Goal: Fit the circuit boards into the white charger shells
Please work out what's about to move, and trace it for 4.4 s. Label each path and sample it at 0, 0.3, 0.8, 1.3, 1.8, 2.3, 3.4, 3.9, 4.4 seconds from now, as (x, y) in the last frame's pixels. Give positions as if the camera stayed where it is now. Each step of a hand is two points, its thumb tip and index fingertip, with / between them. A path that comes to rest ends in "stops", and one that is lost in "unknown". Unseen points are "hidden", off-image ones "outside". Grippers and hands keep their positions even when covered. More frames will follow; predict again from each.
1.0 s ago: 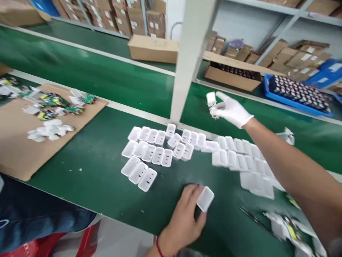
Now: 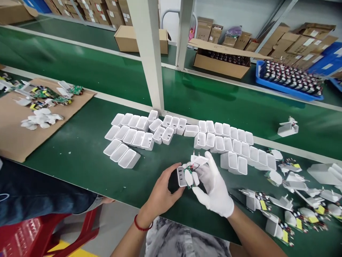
white charger shell: (181, 177) (185, 181) (189, 186) (189, 187) (190, 186) (193, 183) (191, 179) (187, 188) (186, 193)
circuit board with plug cap: (191, 176) (187, 176) (187, 179) (186, 180) (188, 182) (188, 177) (187, 182) (185, 187) (185, 190)
left hand: (181, 186)/(180, 166) (181, 186)/(181, 165) (181, 186)/(181, 165) (180, 185)/(181, 165) (179, 185)/(181, 165) (184, 186)/(181, 165) (166, 192)/(170, 179) (191, 195)/(184, 175) (190, 191)/(188, 178)
right hand: (195, 185)/(207, 152) (189, 184)/(203, 153) (187, 186)/(200, 154) (186, 185)/(196, 158) (187, 189)/(195, 163) (192, 188)/(196, 166) (178, 194)/(178, 174) (192, 184)/(190, 171) (192, 181)/(186, 169)

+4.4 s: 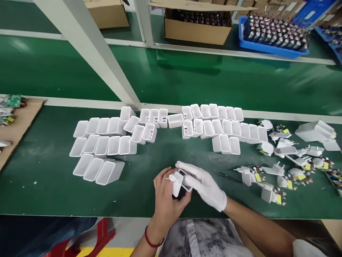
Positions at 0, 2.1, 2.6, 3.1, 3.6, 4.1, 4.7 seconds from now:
white charger shell: (185, 181) hidden (255, 96) stops
circuit board with plug cap: (182, 181) hidden (255, 92) stops
white charger shell: (188, 128) (188, 128) (188, 128) (188, 128) (187, 129) (181, 164) (182, 171)
circuit board with plug cap: (266, 148) (266, 148) (266, 148) (266, 148) (268, 149) (280, 156) (182, 171)

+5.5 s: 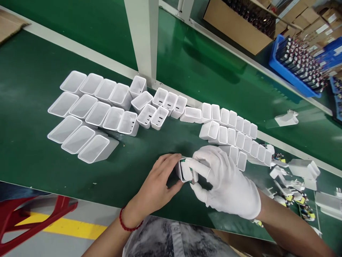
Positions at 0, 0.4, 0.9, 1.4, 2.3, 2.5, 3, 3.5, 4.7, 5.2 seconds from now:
white charger shell: (184, 170) (184, 171) (186, 173) (193, 186) (183, 183) (184, 182) (185, 182) (207, 180) hidden (305, 125)
circuit board with plug cap: (188, 171) (186, 170) (188, 169) (210, 176) (181, 178) (181, 178) (182, 179) (208, 158) hidden (310, 119)
left hand: (179, 177)/(184, 156) (179, 178)/(184, 157) (183, 179)/(187, 160) (171, 192)/(171, 170) (168, 188)/(168, 172) (172, 189)/(172, 172) (173, 189)/(172, 172) (171, 190)/(172, 171) unknown
right hand: (201, 176)/(195, 175) (193, 173)/(187, 166) (187, 188)/(187, 171) (197, 186)/(197, 176) (199, 189)/(196, 181) (189, 179)/(187, 162) (193, 175)/(188, 156) (212, 169)/(202, 151) unknown

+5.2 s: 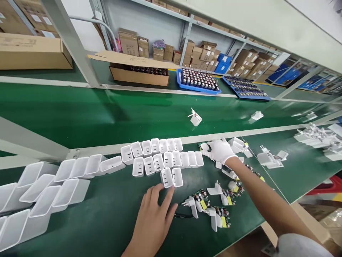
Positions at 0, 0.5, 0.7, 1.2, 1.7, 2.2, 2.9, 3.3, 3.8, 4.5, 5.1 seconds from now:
white charger shell: (167, 178) (161, 187) (125, 221) outside (116, 244) (112, 247) (114, 246) (107, 249) (99, 248) (94, 253) (93, 244)
circuit board with plug cap: (205, 147) (213, 149) (206, 169) outside outside outside (89, 256) (86, 254) outside outside outside
left hand: (170, 203)/(174, 189) (156, 202)/(159, 202) (123, 242)/(129, 236) outside/(95, 252) (117, 255)/(110, 230) (119, 252)/(107, 231) (119, 251)/(108, 230) (109, 255)/(110, 229) outside/(81, 247) outside/(92, 242) outside/(99, 239)
right hand: (203, 152)/(211, 149) (216, 150)/(216, 137) (214, 166)/(210, 146) (130, 256)/(115, 227) outside outside/(107, 251) outside outside/(91, 244) (121, 249)/(93, 247) (119, 250)/(98, 253) (103, 240)/(103, 222)

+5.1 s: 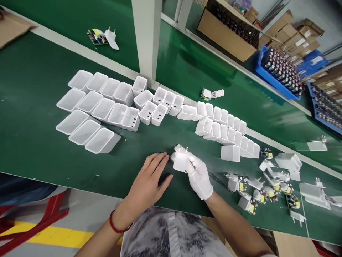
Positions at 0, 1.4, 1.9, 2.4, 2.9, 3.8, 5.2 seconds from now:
white charger shell: (179, 157) (275, 118) (292, 129) (311, 140) (332, 153) stops
circuit board with plug cap: (181, 159) (298, 111) (297, 115) (297, 120) (296, 125) stops
white charger shell: (204, 127) (204, 127) (207, 122) (176, 152) (178, 172) (177, 157) (179, 156)
circuit board with plug cap: (207, 94) (207, 94) (207, 94) (280, 107) (215, 168) (184, 158) (181, 156)
left hand: (171, 174)/(172, 156) (207, 145)/(212, 132) (207, 131)/(207, 127) (177, 161)/(178, 154) (178, 186)/(164, 163) (177, 164)/(177, 146) (173, 164)/(177, 146)
right hand: (184, 159)/(178, 148) (283, 113)/(276, 108) (259, 115)/(264, 104) (252, 111)/(254, 109) (215, 172)/(215, 143) (189, 161)/(188, 149) (194, 166)/(196, 141)

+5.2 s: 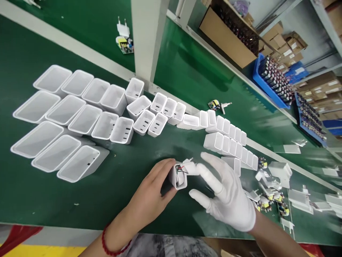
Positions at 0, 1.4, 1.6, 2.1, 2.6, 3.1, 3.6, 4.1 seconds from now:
white charger shell: (179, 176) (183, 188) (183, 188) (184, 193) (183, 193) stops
circuit board with plug cap: (181, 175) (207, 201) (206, 204) (214, 244) hidden (207, 218) (203, 206) (200, 203)
left hand: (173, 184)/(177, 163) (181, 190)/(181, 172) (181, 194)/(183, 175) (182, 203)/(185, 178) (184, 201)/(187, 178) (181, 199)/(185, 177) stops
right hand: (198, 191)/(203, 167) (259, 177)/(259, 165) (214, 202)/(223, 168) (190, 198)/(200, 173) (206, 196)/(204, 184) (191, 210)/(197, 182) (195, 208)/(206, 181) (194, 207)/(202, 181)

